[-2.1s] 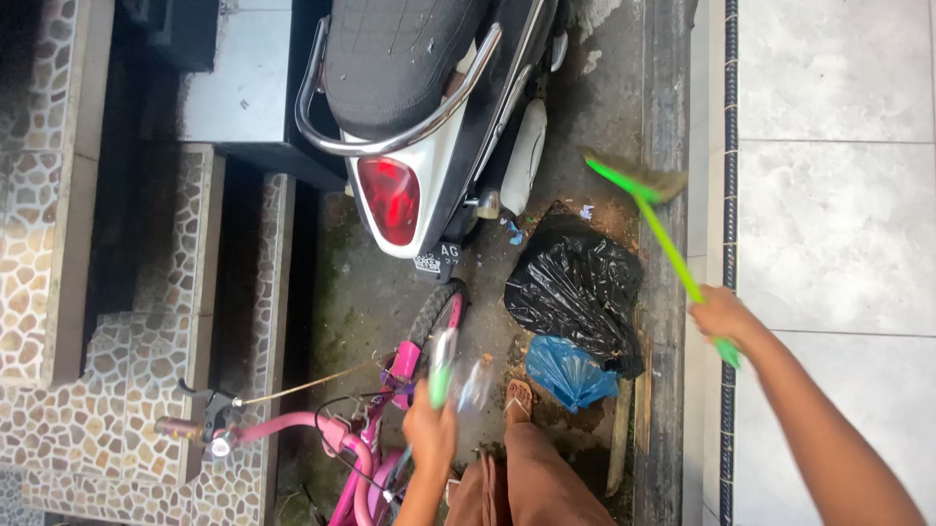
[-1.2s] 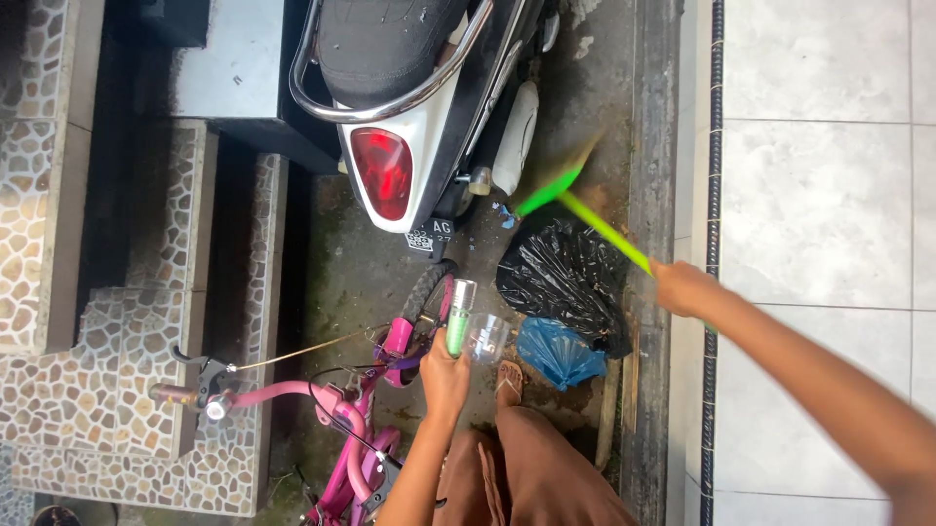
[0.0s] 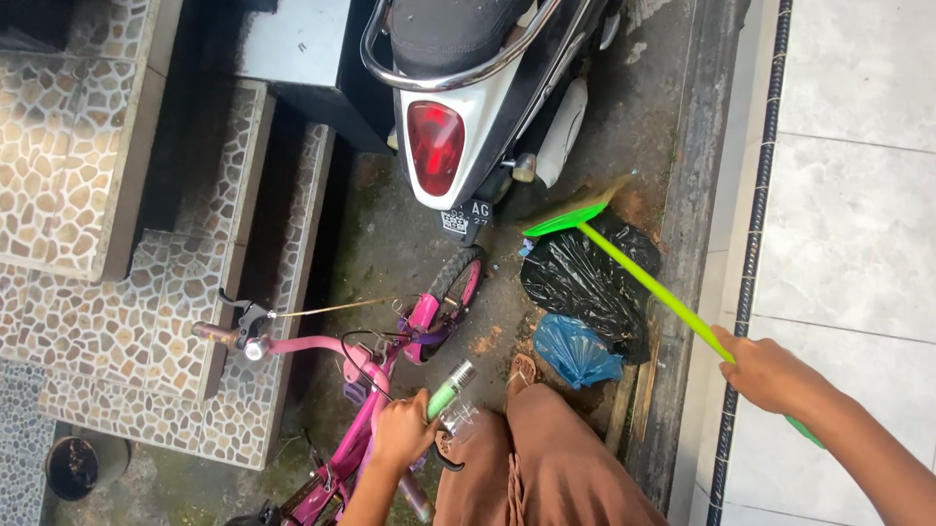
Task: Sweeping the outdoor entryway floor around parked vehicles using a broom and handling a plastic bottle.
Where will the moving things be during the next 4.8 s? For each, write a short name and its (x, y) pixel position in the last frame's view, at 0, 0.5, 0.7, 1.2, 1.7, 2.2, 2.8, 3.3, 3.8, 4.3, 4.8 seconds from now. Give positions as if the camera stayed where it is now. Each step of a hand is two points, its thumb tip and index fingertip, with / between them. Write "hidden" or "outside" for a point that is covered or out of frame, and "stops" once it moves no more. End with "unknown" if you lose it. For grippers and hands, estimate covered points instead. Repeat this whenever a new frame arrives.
green broom: (646, 281) (664, 295) (672, 301) (685, 304) (690, 289) (685, 297) (678, 310) (618, 248) (524, 355) (527, 349) (545, 324)
small green bottle and clear plastic cup: (450, 397) (449, 407) (450, 419) (443, 396) (434, 356) (363, 309) (300, 230) (283, 196) (249, 189) (332, 348) (403, 434)
pink child's bicycle: (358, 427) (360, 432) (359, 435) (355, 442) (361, 452) (370, 445) (351, 389) (342, 355) (343, 354) (339, 369) (339, 369)
left hand: (438, 418)/(421, 408) (435, 428)/(420, 414) (434, 439)/(422, 426) (434, 419)/(421, 408) (437, 386)/(421, 386) (375, 330)/(361, 342) (306, 253)/(292, 259) (289, 218)/(277, 226) (261, 218)/(251, 222) (340, 375)/(340, 365) (423, 450)/(424, 443)
right hand: (726, 369)/(716, 327) (746, 383)/(743, 345) (755, 394)/(753, 354) (790, 423)/(794, 382) (787, 408)/(786, 359) (776, 409)/(784, 370) (765, 455)/(782, 419) (640, 352)/(653, 320) (596, 480)/(589, 425) (581, 418)/(579, 383) (603, 391)/(598, 357)

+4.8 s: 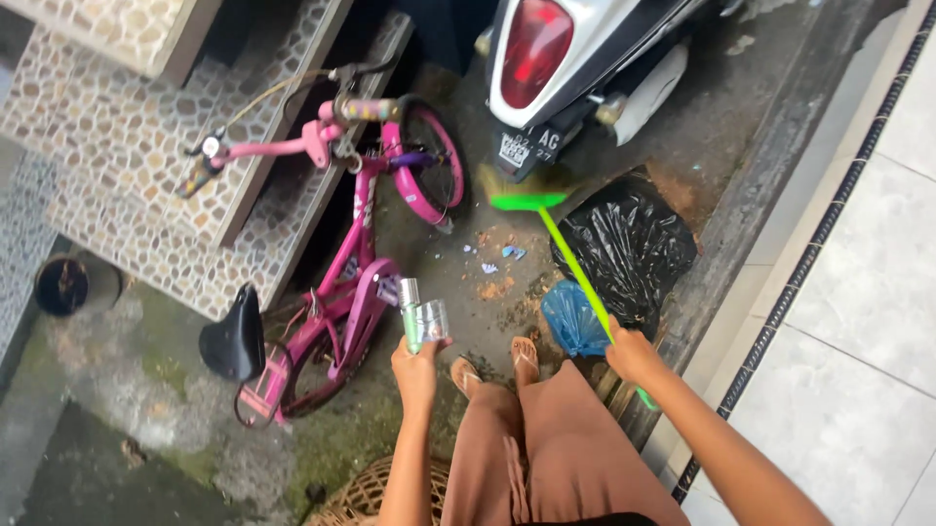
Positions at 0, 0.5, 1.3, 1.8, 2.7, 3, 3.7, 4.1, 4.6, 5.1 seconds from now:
green broom: (575, 269) (558, 306) (527, 325) (475, 304) (532, 317) (514, 387) (502, 421) (546, 408) (553, 428) (540, 397)
small green bottle and clear plastic cup: (418, 317) (407, 357) (401, 399) (404, 418) (412, 435) (420, 443) (425, 458) (432, 488) (431, 487) (444, 498)
left hand: (434, 337)/(436, 332) (419, 378)/(424, 374) (411, 418)/(415, 414) (416, 441)/(417, 434) (425, 456)/(430, 452) (432, 460)/(438, 461) (439, 471)/(443, 471) (446, 498)/(452, 505) (444, 496)/(448, 505) (458, 509)/(461, 515)
right hand: (612, 346)/(617, 315) (619, 401)/(625, 372) (599, 403)/(592, 371) (535, 379)/(532, 351) (654, 409)/(634, 375) (614, 454)/(601, 427) (606, 496)/(591, 463) (611, 480)/(610, 461) (630, 510)/(625, 488) (628, 490)/(617, 451)

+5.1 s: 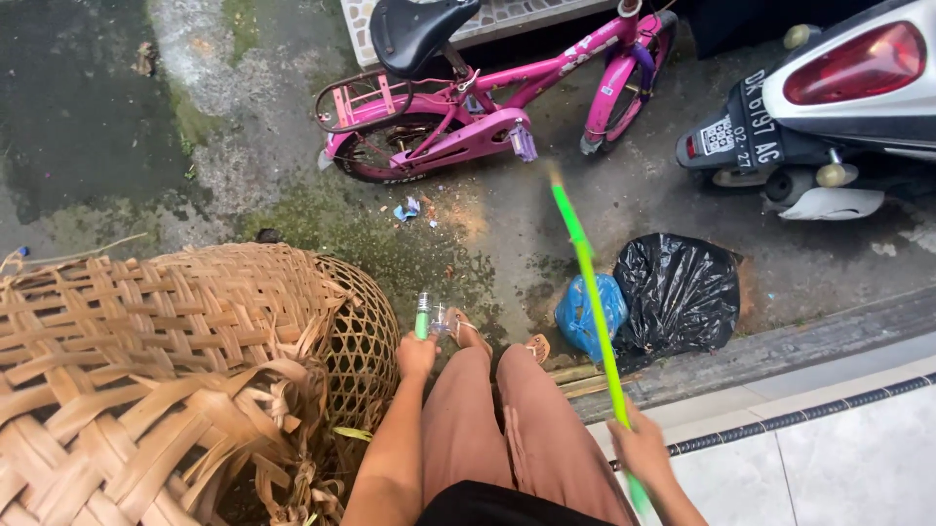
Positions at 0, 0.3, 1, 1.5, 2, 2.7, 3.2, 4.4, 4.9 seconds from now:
green broom: (597, 310) (472, 287) (452, 298) (564, 291) (450, 262) (398, 245) (328, 199) (363, 142) (272, 134)
small green bottle and clear plastic cup: (429, 317) (426, 324) (408, 313) (393, 303) (409, 308) (422, 321) (392, 296) (397, 274) (389, 272)
left hand: (434, 334)/(428, 340) (433, 340)/(426, 349) (418, 330)/(409, 338) (403, 315)/(397, 328) (422, 319)/(414, 334) (435, 334)/(428, 350) (406, 306)/(403, 322) (412, 272)/(417, 291) (403, 269)/(410, 288)
right hand: (610, 423)/(618, 395) (509, 371)/(502, 354) (483, 343)/(489, 347) (607, 370)/(601, 361) (549, 322)/(533, 304) (467, 270)/(457, 270) (395, 209)/(400, 214) (422, 88)/(420, 95) (369, 119)/(353, 119)

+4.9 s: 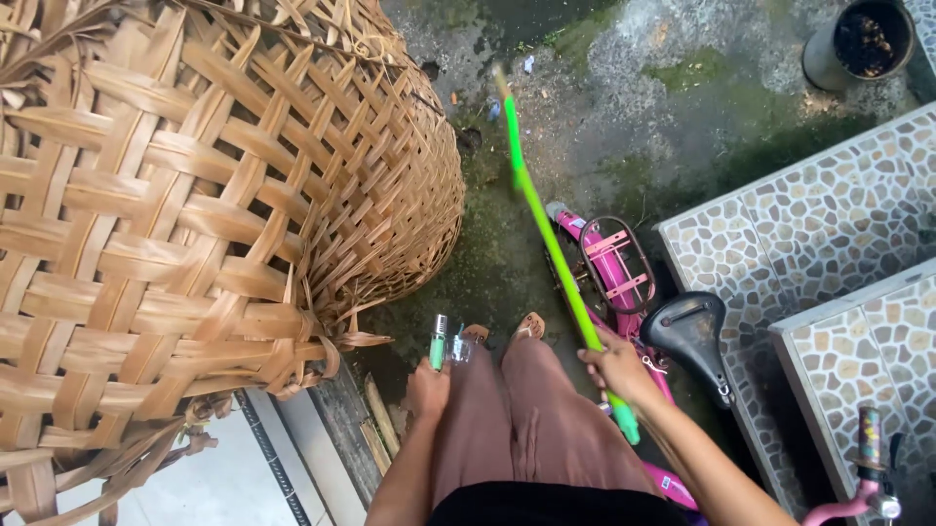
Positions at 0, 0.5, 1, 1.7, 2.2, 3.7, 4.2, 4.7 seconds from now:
green broom: (553, 245) (551, 209) (552, 171) (586, 115) (602, 69) outside outside (748, 451)
small green bottle and clear plastic cup: (445, 343) (450, 328) (472, 289) (477, 195) (502, 172) (684, 287) (671, 274) (649, 244)
pink child's bicycle: (652, 380) (652, 380) (652, 380) (652, 380) (652, 380) (657, 405) stops
left hand: (449, 362)/(433, 367) (452, 345)/(438, 350) (472, 309)/(459, 309) (481, 211)/(468, 220) (505, 191)/(491, 192) (675, 302)/(658, 293) (663, 289)/(646, 281) (641, 263)/(625, 255)
right hand: (580, 356)/(581, 323) (592, 316)/(592, 291) (579, 262)/(579, 258) (663, 227)/(666, 202) (637, 193)/(649, 162) outside outside (735, 443)/(735, 448)

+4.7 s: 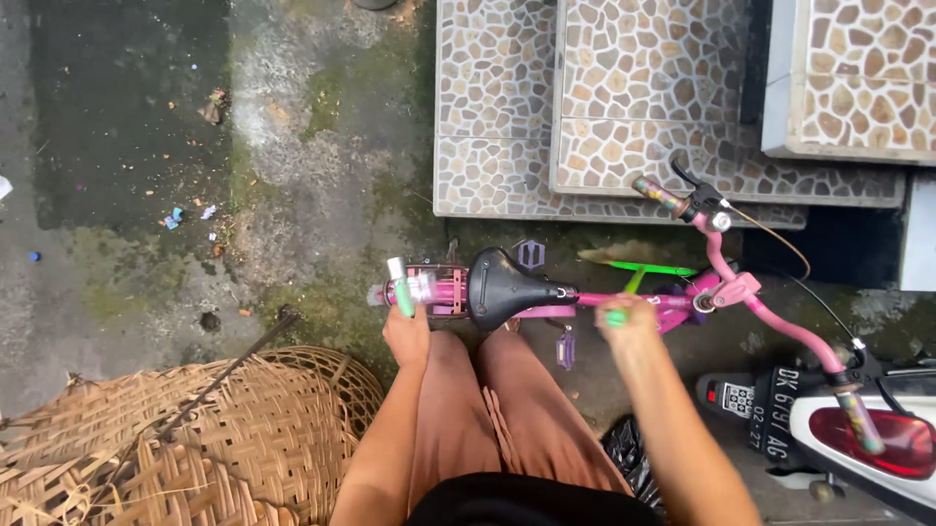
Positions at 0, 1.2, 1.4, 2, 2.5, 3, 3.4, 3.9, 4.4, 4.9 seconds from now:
green broom: (633, 283) (564, 285) (612, 297) (568, 286) (501, 250) (333, 286) (361, 258) (351, 276) (358, 274) (276, 307)
small green bottle and clear plastic cup: (408, 286) (408, 314) (408, 321) (414, 341) (392, 349) (311, 358) (277, 383) (271, 383) (271, 384) (263, 383)
left hand: (420, 305)/(409, 310) (418, 329)/(408, 342) (417, 335)/(406, 347) (421, 356)/(411, 369) (402, 361)/(394, 376) (321, 372)/(314, 385) (288, 391)/(287, 402) (279, 386)/(285, 400) stops
right hand: (622, 289)/(625, 293) (638, 318)/(604, 323) (660, 327)/(640, 336) (603, 311)/(596, 322) (505, 243)/(502, 255) (367, 297)/(363, 312) (397, 314)/(395, 310) (403, 337)/(408, 309) (421, 331)/(416, 306) (358, 340)/(368, 344)

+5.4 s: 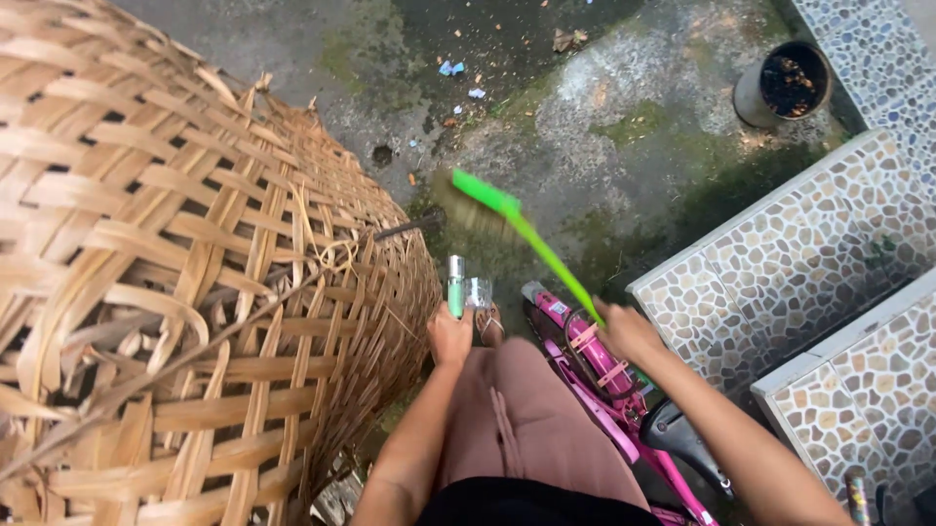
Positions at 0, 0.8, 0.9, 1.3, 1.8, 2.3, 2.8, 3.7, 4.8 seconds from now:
green broom: (550, 257) (506, 170) (470, 171) (475, 103) (502, 92) (518, 116) (526, 134) (529, 138) (544, 11)
small green bottle and clear plastic cup: (464, 288) (445, 247) (441, 230) (407, 170) (395, 148) (399, 155) (401, 155) (401, 168) (405, 144)
left hand: (469, 304)/(455, 312) (459, 262)/(448, 272) (454, 245)/(445, 258) (425, 173)/(422, 194) (411, 151)/(411, 170) (415, 159)/(413, 178) (417, 160)/(413, 179) (416, 171)/(410, 190) (417, 151)/(411, 172)
right hand: (601, 325)/(595, 298) (564, 271)/(561, 237) (564, 260)/(556, 226) (554, 190)/(546, 158) (590, 142)/(574, 127) (594, 132)/(576, 133) (608, 144)/(586, 147) (634, 171)/(608, 162) (625, 87)/(621, 61)

